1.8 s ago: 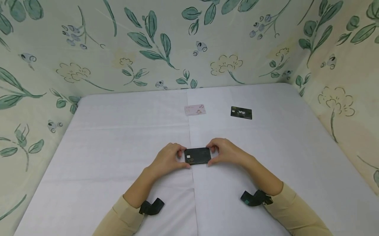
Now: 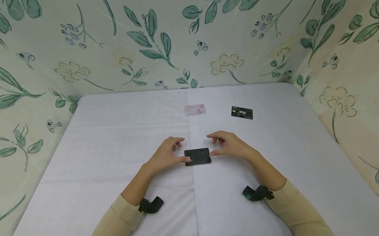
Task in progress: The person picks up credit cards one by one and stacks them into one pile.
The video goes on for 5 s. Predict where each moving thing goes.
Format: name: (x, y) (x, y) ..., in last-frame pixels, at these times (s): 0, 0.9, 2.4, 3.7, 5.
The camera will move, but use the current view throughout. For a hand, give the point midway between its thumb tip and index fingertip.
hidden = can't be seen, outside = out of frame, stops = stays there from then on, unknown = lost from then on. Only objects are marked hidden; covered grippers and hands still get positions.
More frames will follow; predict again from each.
pink floral card: (195, 109) (195, 109) (195, 110) (196, 115) (196, 118)
left hand: (190, 150) (184, 123) (190, 111) (190, 115) (191, 118)
right hand: (212, 147) (211, 123) (204, 109) (205, 115) (206, 121)

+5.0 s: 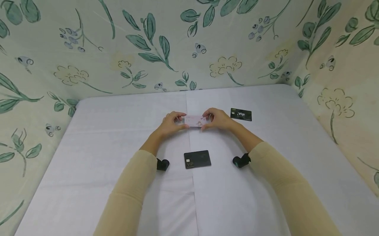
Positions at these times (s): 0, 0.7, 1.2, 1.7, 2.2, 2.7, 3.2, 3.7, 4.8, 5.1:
pink floral card: (195, 121) (197, 124) (197, 128) (195, 133) (190, 144) (192, 153) (194, 156) stops
left hand: (190, 120) (191, 125) (192, 128) (190, 135) (188, 146) (189, 156) (191, 160) stops
right hand: (205, 123) (207, 125) (208, 129) (208, 134) (208, 145) (210, 154) (210, 158) (208, 159) stops

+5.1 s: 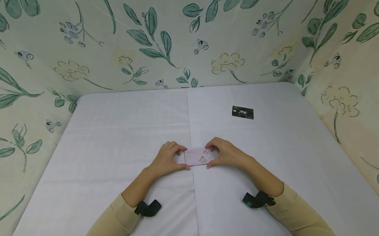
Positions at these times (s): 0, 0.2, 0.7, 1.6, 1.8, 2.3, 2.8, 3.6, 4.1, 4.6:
left hand: (191, 160) (191, 160) (192, 153) (205, 138) (210, 135) (223, 121) (238, 110) (243, 113) (242, 117) (243, 119)
right hand: (209, 159) (209, 158) (211, 150) (227, 131) (232, 125) (244, 117) (256, 111) (260, 108) (257, 114) (253, 119)

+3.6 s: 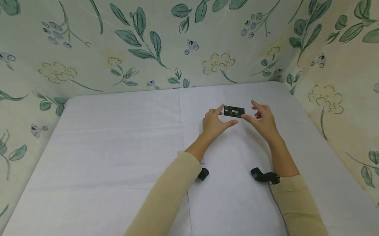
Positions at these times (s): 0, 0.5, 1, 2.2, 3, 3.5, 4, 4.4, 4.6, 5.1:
black card with white VIP lettering: (234, 111) (234, 111) (234, 112) (234, 118) (233, 120) (233, 121) (234, 121) (231, 121) stops
left hand: (233, 112) (233, 116) (234, 118) (229, 120) (229, 120) (228, 119) (228, 120) stops
right hand: (251, 108) (248, 113) (244, 118) (245, 119) (245, 120) (245, 121) (245, 121) (243, 123) stops

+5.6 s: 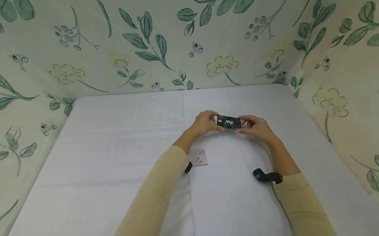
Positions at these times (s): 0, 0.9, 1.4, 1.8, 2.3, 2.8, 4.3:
black card with white VIP lettering: (229, 123) (211, 124) (201, 127) (198, 132) (196, 139) (196, 147) (194, 157)
left hand: (225, 122) (206, 125) (196, 129) (192, 134) (189, 143) (188, 152) (186, 161)
right hand: (241, 125) (224, 126) (214, 129) (211, 133) (209, 141) (209, 150) (206, 159)

